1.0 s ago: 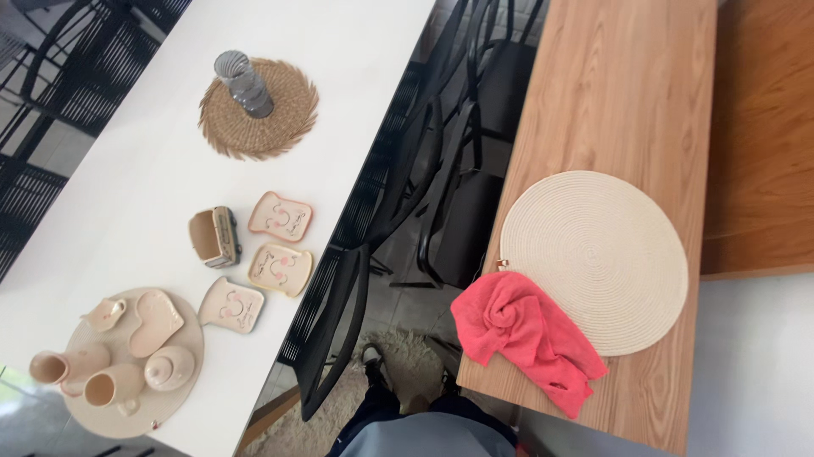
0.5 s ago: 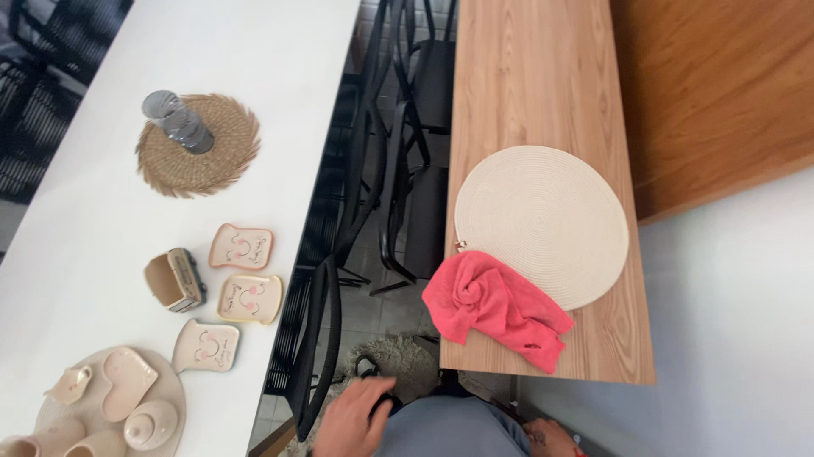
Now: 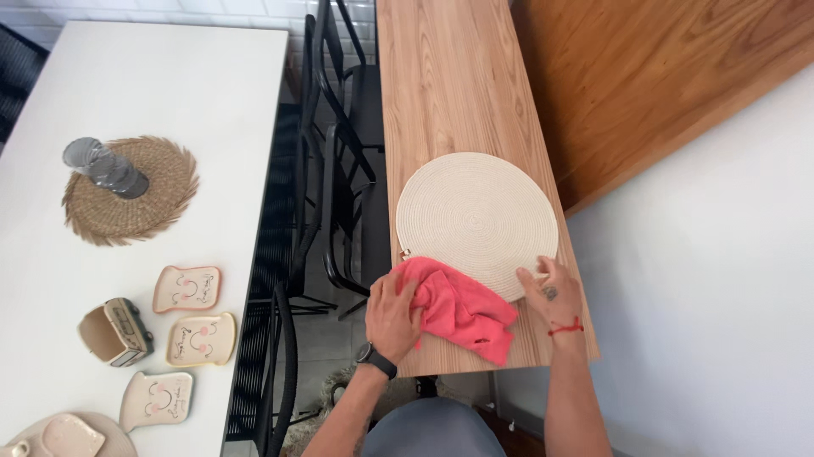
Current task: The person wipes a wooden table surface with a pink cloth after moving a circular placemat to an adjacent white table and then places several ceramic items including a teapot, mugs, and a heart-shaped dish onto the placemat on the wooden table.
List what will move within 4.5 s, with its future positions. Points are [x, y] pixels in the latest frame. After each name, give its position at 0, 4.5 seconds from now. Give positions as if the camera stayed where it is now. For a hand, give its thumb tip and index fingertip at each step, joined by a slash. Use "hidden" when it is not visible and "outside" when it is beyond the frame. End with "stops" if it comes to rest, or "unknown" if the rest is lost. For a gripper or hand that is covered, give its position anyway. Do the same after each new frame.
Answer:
pink cloth: [455, 308] [430, 338]
left hand: [414, 308]/[414, 285] [380, 358]/[376, 340]
right hand: [517, 272]/[535, 261] [487, 306]/[484, 320]

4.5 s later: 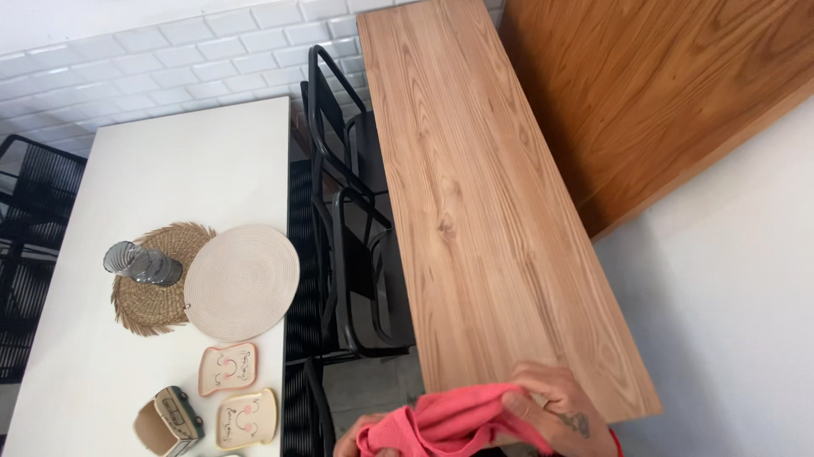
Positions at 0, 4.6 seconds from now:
pink cloth: [452, 423] [399, 157]
left hand: [404, 445]/[399, 422] [422, 157]/[395, 139]
right hand: [502, 395]/[504, 405] [518, 296]/[538, 281]

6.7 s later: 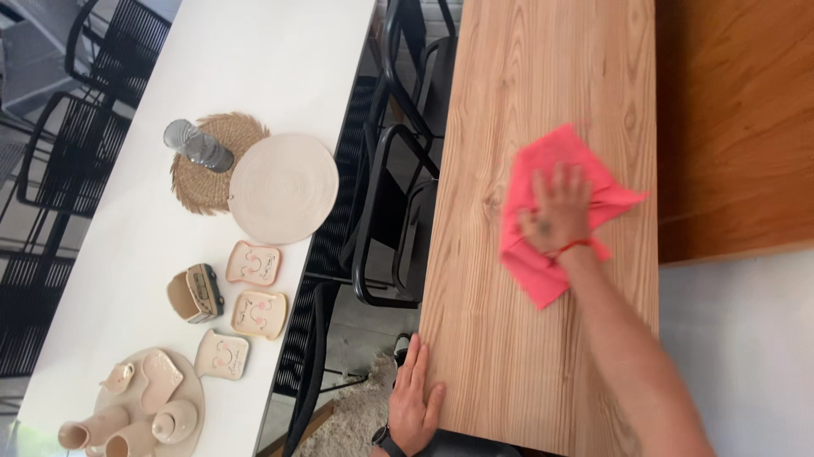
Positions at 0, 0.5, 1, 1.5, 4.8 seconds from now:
pink cloth: [560, 213] [532, 316] [581, 402] [572, 394] [471, 111]
left hand: [441, 383]/[424, 344] [435, 390]/[428, 345] [399, 366]/[417, 333] [426, 368]/[418, 328] unknown
right hand: [520, 212]/[537, 169] [496, 300]/[519, 263] [527, 381]/[573, 357] [526, 377]/[566, 349] [437, 105]/[449, 68]

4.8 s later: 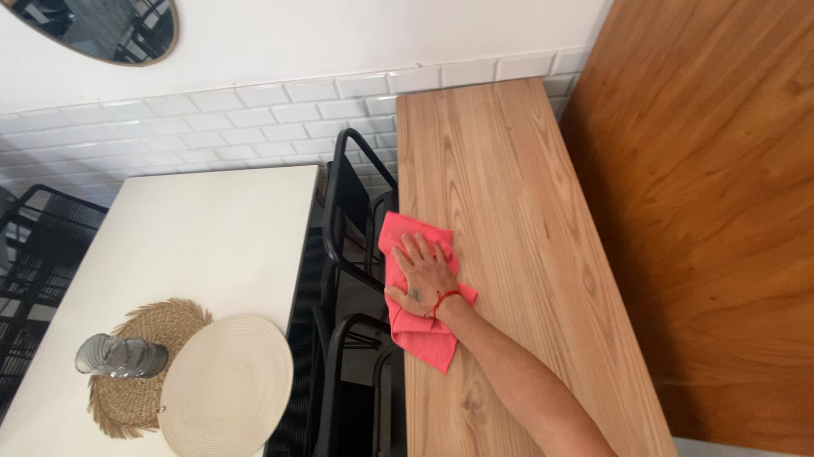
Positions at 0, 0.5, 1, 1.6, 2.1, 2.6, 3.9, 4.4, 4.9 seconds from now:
pink cloth: [424, 289] [610, 343] [487, 399] outside outside outside [552, 257] [435, 367] [623, 397]
right hand: [387, 291]/[393, 248] [576, 319]/[606, 286] [447, 387]/[471, 339] outside/[641, 449] outside outside [525, 240]/[552, 215] [405, 358]/[396, 325] [614, 369]/[644, 344]

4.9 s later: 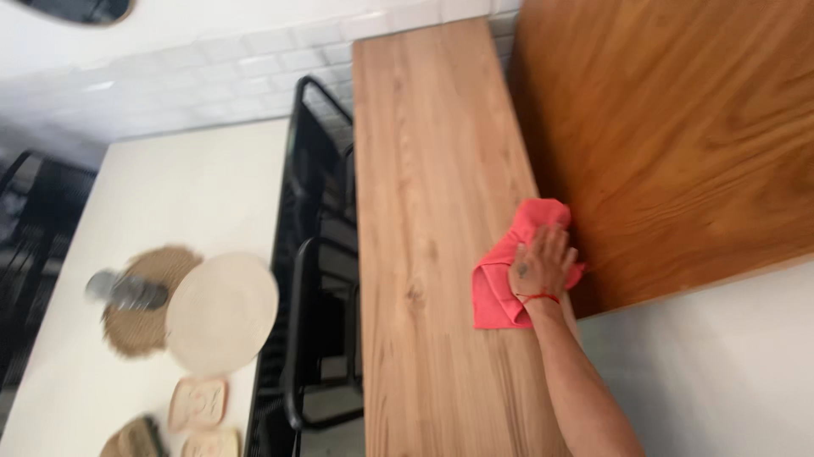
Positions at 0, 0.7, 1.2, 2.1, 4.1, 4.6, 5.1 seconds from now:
pink cloth: [525, 268] [438, 345] [527, 413] outside [482, 202] [419, 245] [511, 266]
left hand: outside/[432, 433] outside/[413, 445] outside outside unknown
right hand: [518, 245]/[544, 225] [414, 332]/[415, 300] [498, 397]/[527, 365] outside/[615, 431] [449, 192]/[481, 166] [394, 241]/[387, 214] [490, 257]/[509, 224]

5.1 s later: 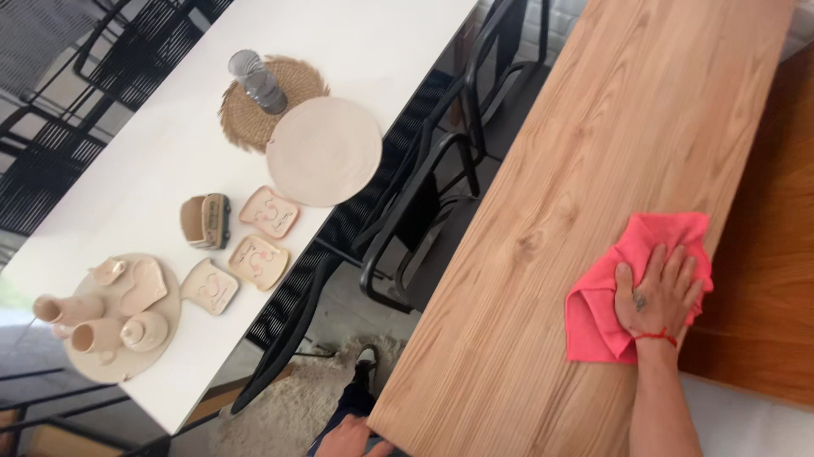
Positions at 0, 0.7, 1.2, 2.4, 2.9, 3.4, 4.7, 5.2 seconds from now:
pink cloth: [636, 287] [424, 370] [483, 389] [317, 421] [246, 414] [278, 356] [317, 307] [317, 307]
round cream placemat: [323, 151] [323, 151] [323, 151] [323, 151] [323, 151] [323, 151] [319, 154] [301, 129]
left hand: [395, 435]/[384, 432] [376, 440]/[371, 417] [371, 428]/[371, 401] [299, 394]/[303, 384] [271, 395]/[277, 390] [249, 328]/[214, 307] [330, 188]/[348, 202] [313, 145]/[302, 149]
right hand: [623, 266]/[664, 247] [390, 369]/[409, 322] [465, 366]/[489, 335] [343, 399]/[328, 383] [337, 402]/[339, 390] [395, 391]/[394, 387] unknown

